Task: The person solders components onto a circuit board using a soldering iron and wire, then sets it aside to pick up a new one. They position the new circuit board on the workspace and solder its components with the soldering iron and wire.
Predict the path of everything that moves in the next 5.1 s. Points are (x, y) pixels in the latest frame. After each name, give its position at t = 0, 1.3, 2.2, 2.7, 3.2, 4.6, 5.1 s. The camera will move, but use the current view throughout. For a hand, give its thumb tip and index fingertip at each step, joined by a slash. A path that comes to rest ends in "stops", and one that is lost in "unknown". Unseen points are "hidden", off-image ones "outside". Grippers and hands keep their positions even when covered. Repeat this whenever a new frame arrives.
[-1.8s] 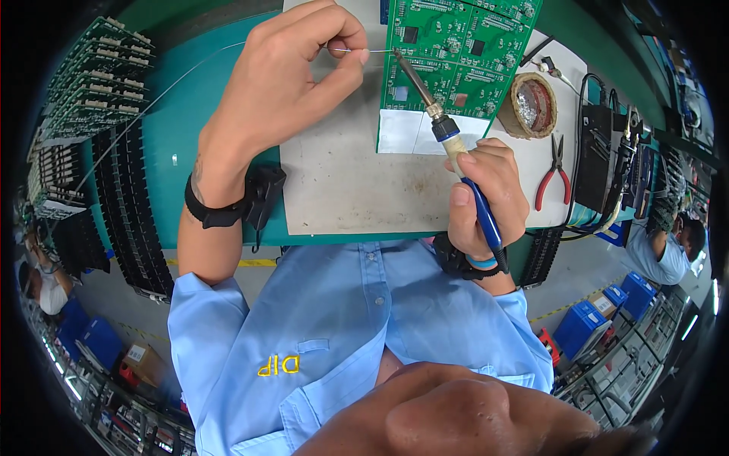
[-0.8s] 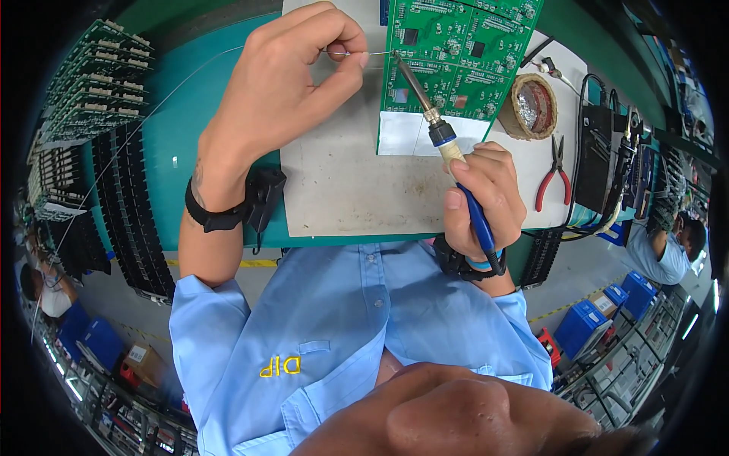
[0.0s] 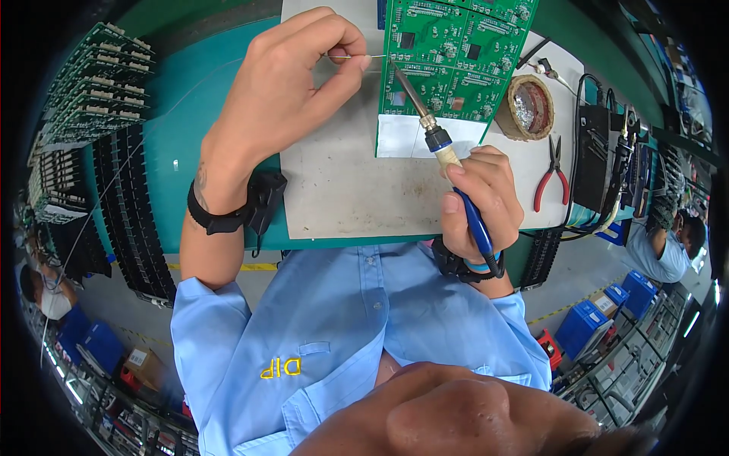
blue-handled soldering iron: (448, 156) (452, 157) (459, 157) (458, 158) (478, 171) (467, 157) (466, 157)
thin silver solder wire: (342, 56) (350, 57) (358, 61) (358, 61) (357, 57) (366, 64) (368, 63)
left hand: (358, 61)/(354, 58) (367, 64)/(364, 59) (372, 64)/(371, 61) (373, 64)/(373, 59) (370, 64)/(370, 59) (373, 69)/(377, 63) (379, 64)/(381, 60)
right hand: (447, 191)/(453, 166) (445, 189)/(451, 168) (455, 191)/(461, 166) (454, 191)/(460, 166) (472, 206)/(481, 177) (460, 191)/(473, 171) (460, 191)/(472, 170)

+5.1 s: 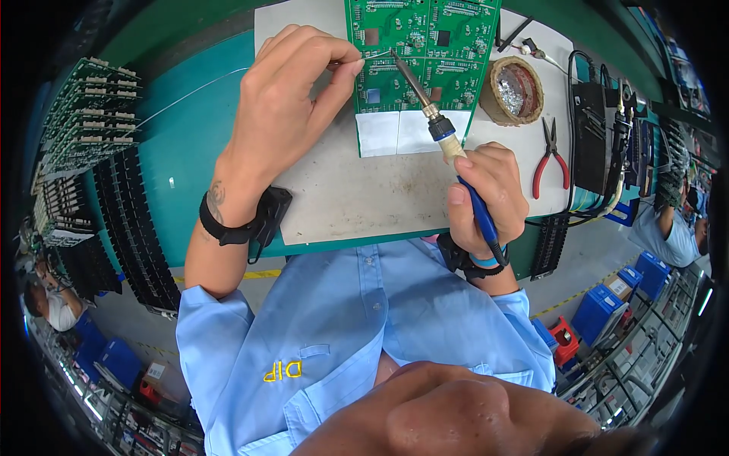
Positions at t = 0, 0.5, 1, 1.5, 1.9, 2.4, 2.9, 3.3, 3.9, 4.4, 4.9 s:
blue-handled soldering iron: (451, 146) (450, 146) (459, 155) (460, 151) (454, 145) (453, 147) (458, 154) (533, 166) (461, 149) stops
right hand: (449, 182)/(457, 159) (449, 183)/(458, 158) (454, 188)/(464, 167) (455, 184)/(466, 162) (450, 180)/(459, 158) (452, 183)/(460, 159) (458, 188)/(468, 164) (518, 196)/(530, 174) (456, 182)/(468, 160) stops

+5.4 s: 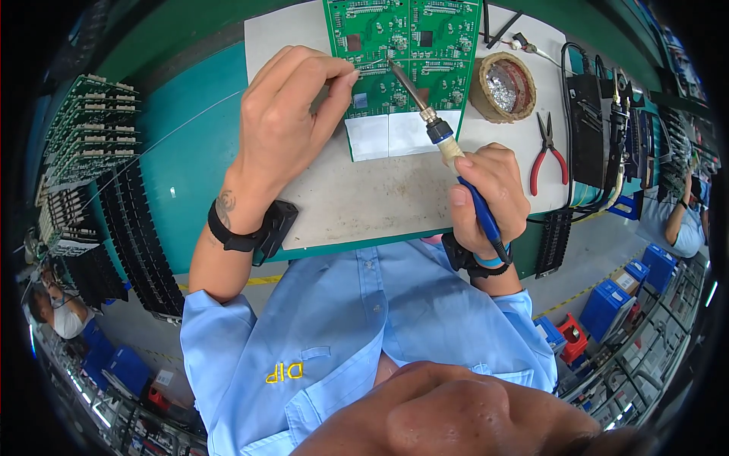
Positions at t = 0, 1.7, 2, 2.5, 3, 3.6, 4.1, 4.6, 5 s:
blue-handled soldering iron: (450, 149) (469, 147) (466, 144) (464, 143) (463, 145) (494, 158) (510, 155) (474, 133) (474, 128)
thin silver solder wire: (334, 76) (338, 68) (339, 68) (342, 69) (343, 70) (337, 70) (324, 52) (320, 64) (325, 63)
left hand: (343, 77)/(345, 71) (351, 72)/(355, 68) (351, 73)/(354, 66) (352, 70)/(355, 64) (353, 73)/(357, 66) (350, 72)/(353, 67) (338, 51)/(333, 49) (332, 63)/(331, 57) (337, 64)/(336, 56)
right hand: (452, 184)/(459, 158) (476, 183)/(484, 156) (472, 179)/(479, 155) (467, 178)/(475, 153) (467, 180)/(475, 154) (494, 192)/(504, 168) (514, 193)/(523, 163) (478, 168)/(488, 146) (477, 165)/(489, 143)

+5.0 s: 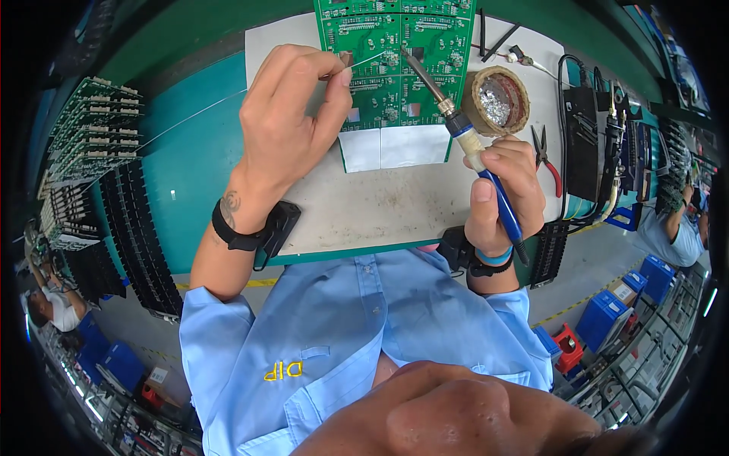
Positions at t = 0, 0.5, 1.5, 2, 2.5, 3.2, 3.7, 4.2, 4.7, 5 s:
blue-handled soldering iron: (469, 141) (470, 137) (465, 129) (463, 128) (461, 129) (482, 144) (527, 176) (470, 125) (455, 125) (436, 118)
thin silver solder wire: (327, 75) (323, 73) (335, 62) (335, 62) (332, 62) (327, 62) (327, 63) (322, 61) (286, 57) (286, 58)
left hand: (339, 76)/(338, 68) (336, 73)/(335, 65) (350, 62)/(347, 58) (350, 62)/(347, 58) unknown
right hand: (472, 177)/(483, 156) (472, 176)/(482, 150) (469, 167)/(478, 139) (467, 168)/(476, 142) (463, 169)/(475, 142) (485, 182)/(494, 155) (520, 202)/(530, 178) (478, 168)/(486, 134) (469, 173)/(473, 137) (459, 165)/(456, 130)

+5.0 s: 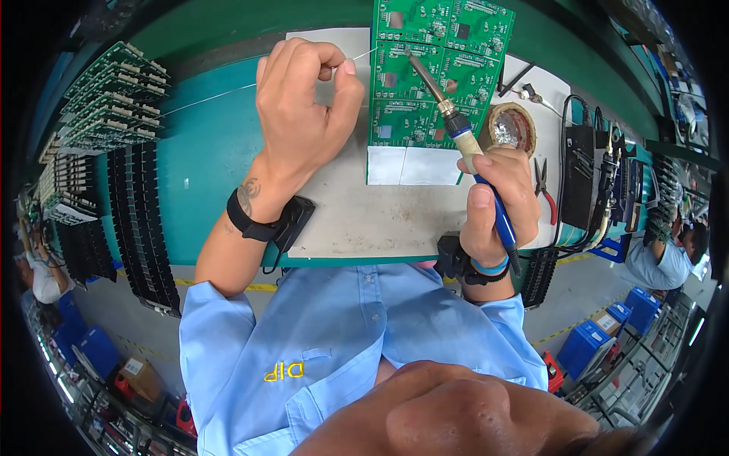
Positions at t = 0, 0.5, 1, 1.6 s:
blue-handled soldering iron: (467, 144) (511, 159) (540, 137) (534, 139)
thin silver solder wire: (330, 67) (319, 72) (304, 36) (304, 19)
left hand: (346, 67)/(337, 70) (344, 63)/(335, 63) (318, 38)/(307, 35) (315, 18)/(307, 12)
right hand: (476, 186)/(477, 156) (510, 205)/(538, 177) (551, 201)/(538, 153) (512, 208)/(484, 182)

